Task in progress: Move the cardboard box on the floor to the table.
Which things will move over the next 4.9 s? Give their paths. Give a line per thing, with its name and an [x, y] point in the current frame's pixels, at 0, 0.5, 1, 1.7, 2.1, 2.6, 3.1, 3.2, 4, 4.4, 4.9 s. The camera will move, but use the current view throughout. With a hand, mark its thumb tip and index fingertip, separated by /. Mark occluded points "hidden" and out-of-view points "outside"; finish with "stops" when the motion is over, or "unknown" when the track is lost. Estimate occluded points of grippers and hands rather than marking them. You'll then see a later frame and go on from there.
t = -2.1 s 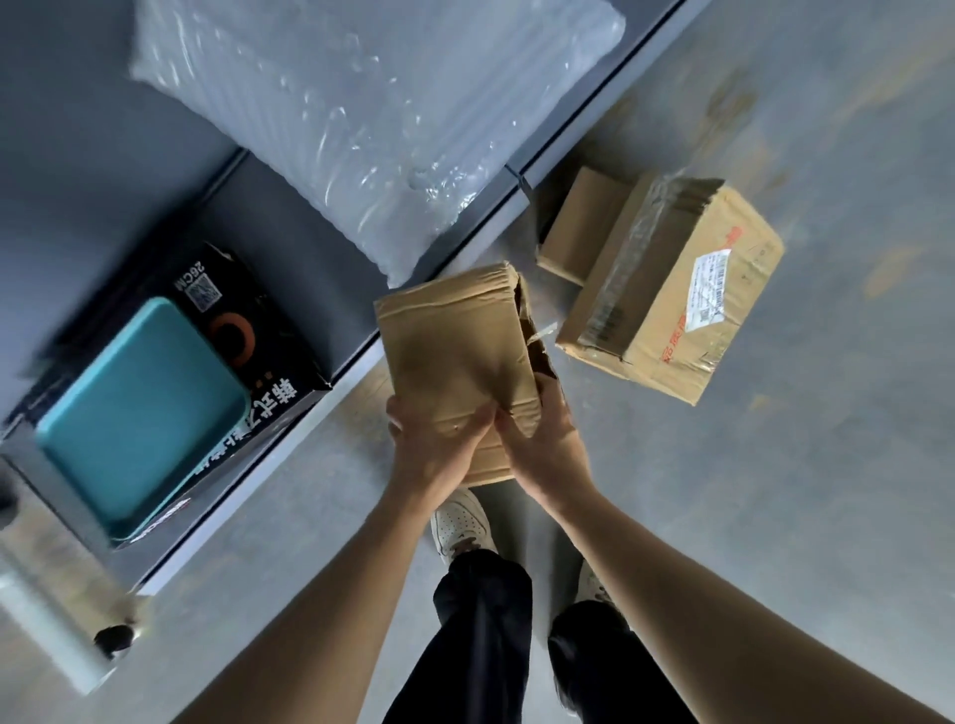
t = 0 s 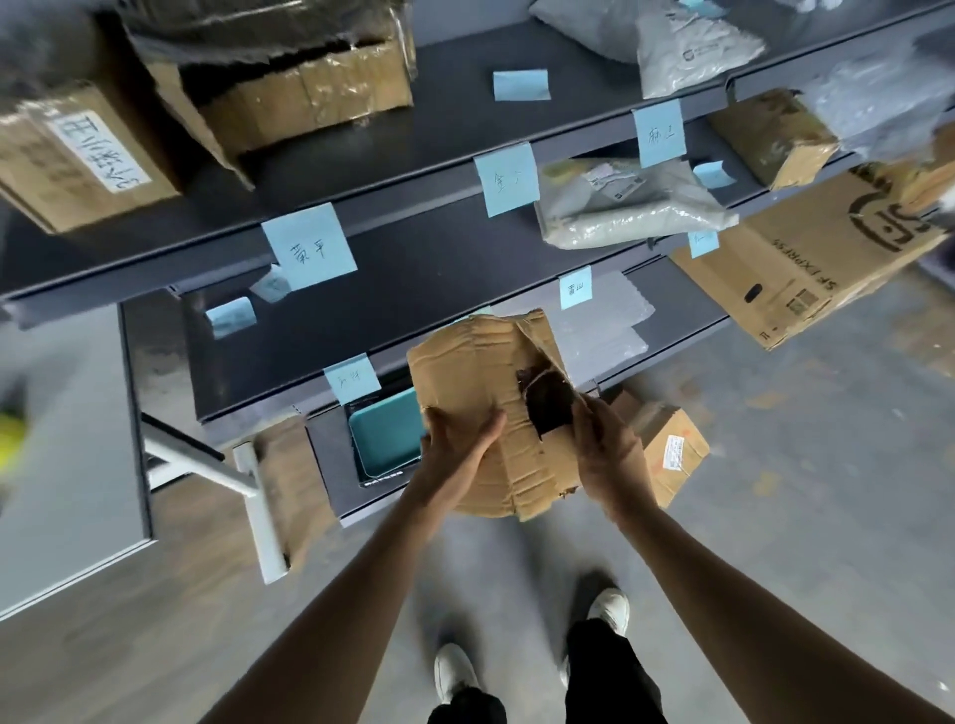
plain medium cardboard box with torn flaps: [500, 413] [422, 440] [331, 495] [186, 529] [128, 506] [106, 432] [114, 389] [110, 377] [115, 320] [121, 346] [150, 366]
left hand: [514, 411]/[459, 396] [407, 478]/[350, 473] [281, 579]/[209, 587] outside outside outside outside outside outside outside outside
right hand: [577, 402]/[566, 399] [465, 453]/[480, 431] [314, 597]/[344, 487] outside outside outside outside outside outside outside outside

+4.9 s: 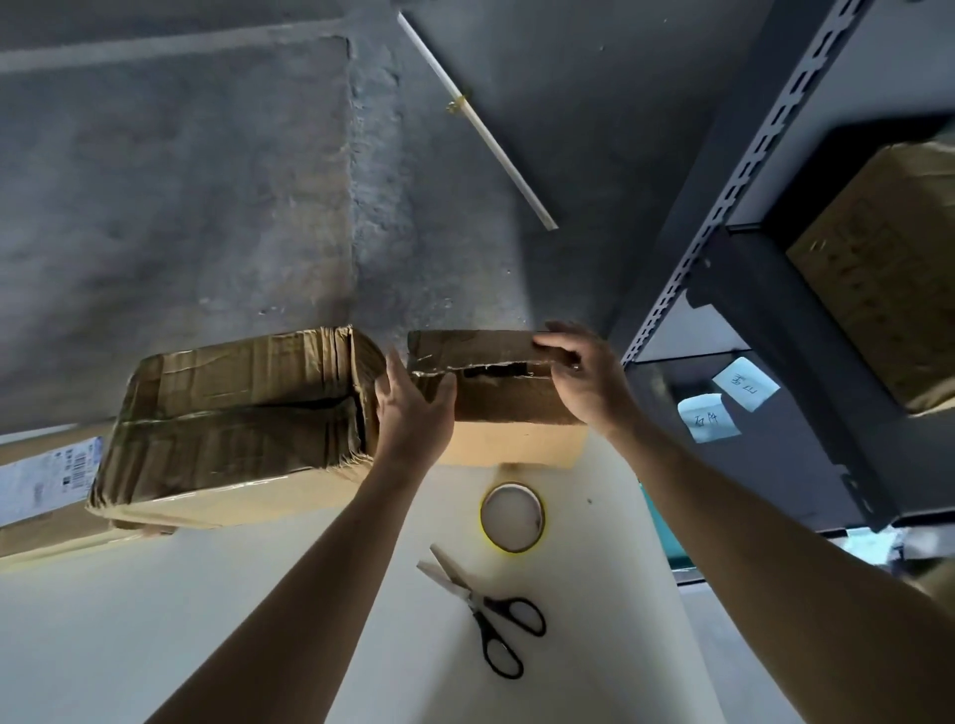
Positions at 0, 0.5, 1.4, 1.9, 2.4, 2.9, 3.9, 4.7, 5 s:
plain medium cardboard box with torn flaps: [497, 394] [493, 402] [509, 427] stops
left hand: [450, 372]/[394, 344] [462, 410]/[403, 366] outside/[777, 721] outside outside outside outside outside outside
right hand: [560, 368]/[540, 344] [572, 382]/[596, 348] outside outside outside outside outside outside outside

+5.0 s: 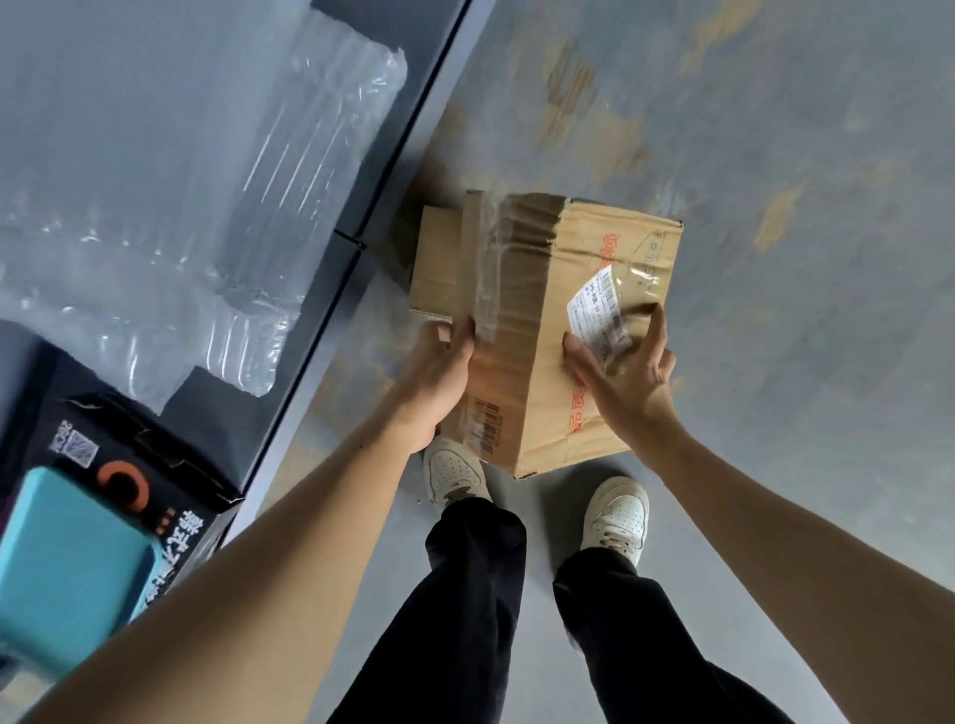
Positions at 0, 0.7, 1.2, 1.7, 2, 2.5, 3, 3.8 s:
cardboard box with red print and white label: [564, 331] [588, 482] hidden hidden hidden hidden hidden outside

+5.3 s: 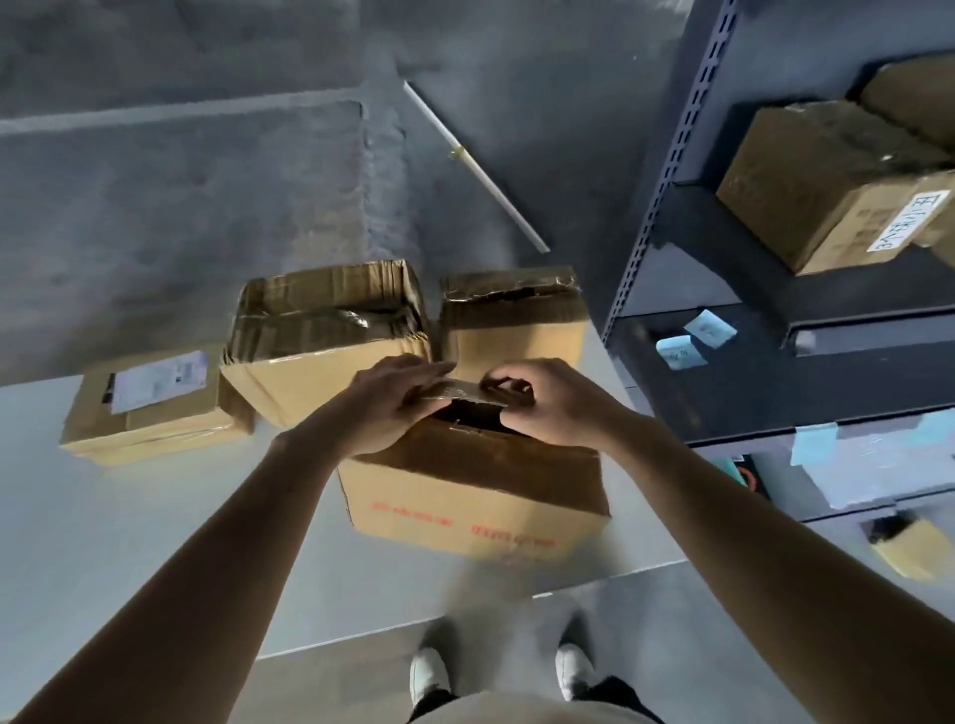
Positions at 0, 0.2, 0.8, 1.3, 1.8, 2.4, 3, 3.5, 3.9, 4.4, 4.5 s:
cardboard box with red print and white label: [475, 470] [438, 457] [378, 434] [381, 427] [324, 413] [324, 413] hidden hidden hidden hidden hidden
left hand: [439, 398]/[455, 362] [372, 392]/[389, 367] [275, 392]/[281, 368] [286, 384]/[284, 361] [433, 409]/[438, 408] [821, 592]/[816, 610] outside outside outside outside outside
right hand: [504, 416]/[484, 388] [461, 404]/[456, 395] [399, 367]/[401, 346] [415, 380]/[415, 344] [561, 417]/[550, 416] outside/[950, 659] outside outside outside outside outside

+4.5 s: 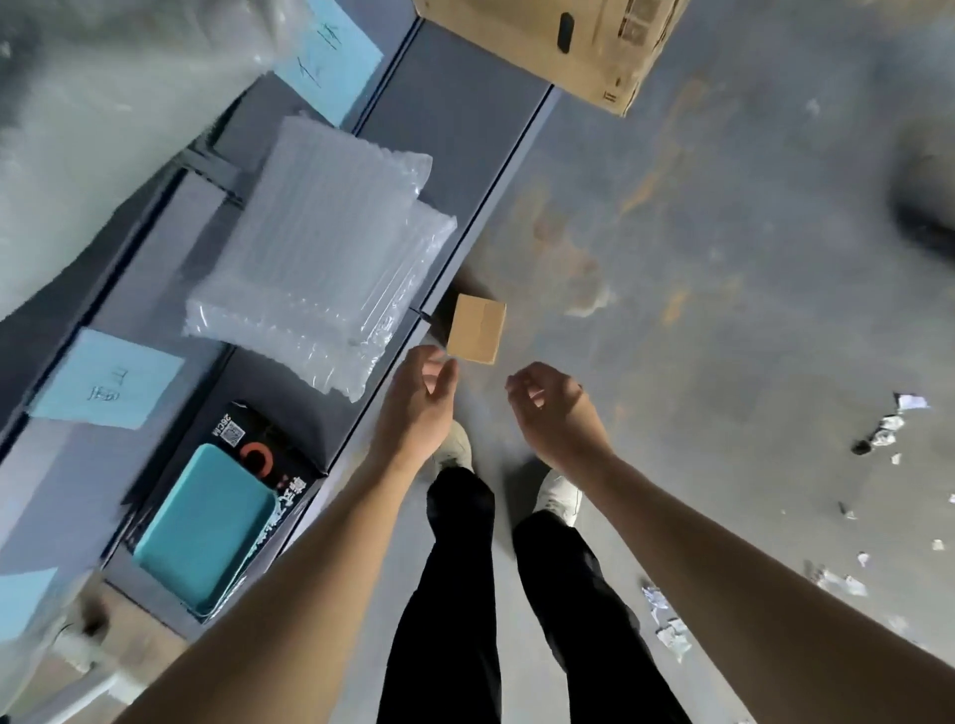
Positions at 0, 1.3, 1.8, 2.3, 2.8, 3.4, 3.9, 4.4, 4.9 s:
small plain cardboard box: [476, 328] [484, 329] [508, 328] [577, 325] [605, 368] [507, 386] [418, 605] outside outside
left hand: [451, 362]/[445, 355] [472, 317]/[463, 319] unknown
right hand: [514, 378]/[505, 386] [475, 329]/[505, 323] unknown

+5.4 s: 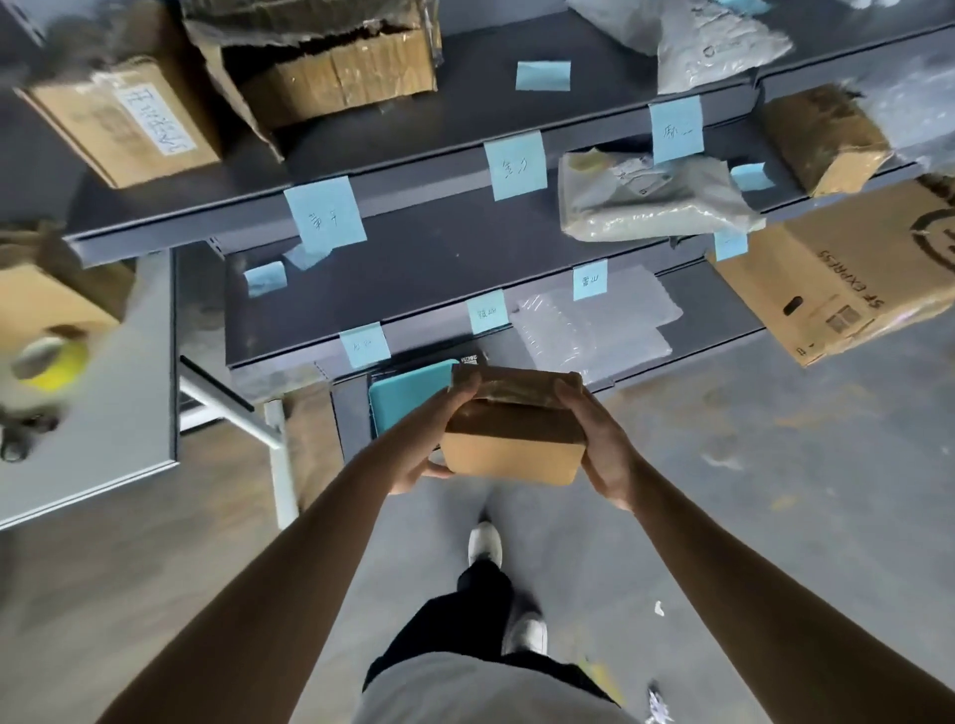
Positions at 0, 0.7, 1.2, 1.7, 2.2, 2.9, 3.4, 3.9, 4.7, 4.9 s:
small plain cardboard box: [513, 425] [298, 544] [13, 636] outside outside outside stops
left hand: [482, 378]/[477, 397] [212, 510]/[243, 517] outside outside outside outside outside outside outside outside
right hand: [549, 385]/[533, 386] [345, 471]/[351, 454] [48, 554]/[124, 516] outside outside outside outside outside outside outside

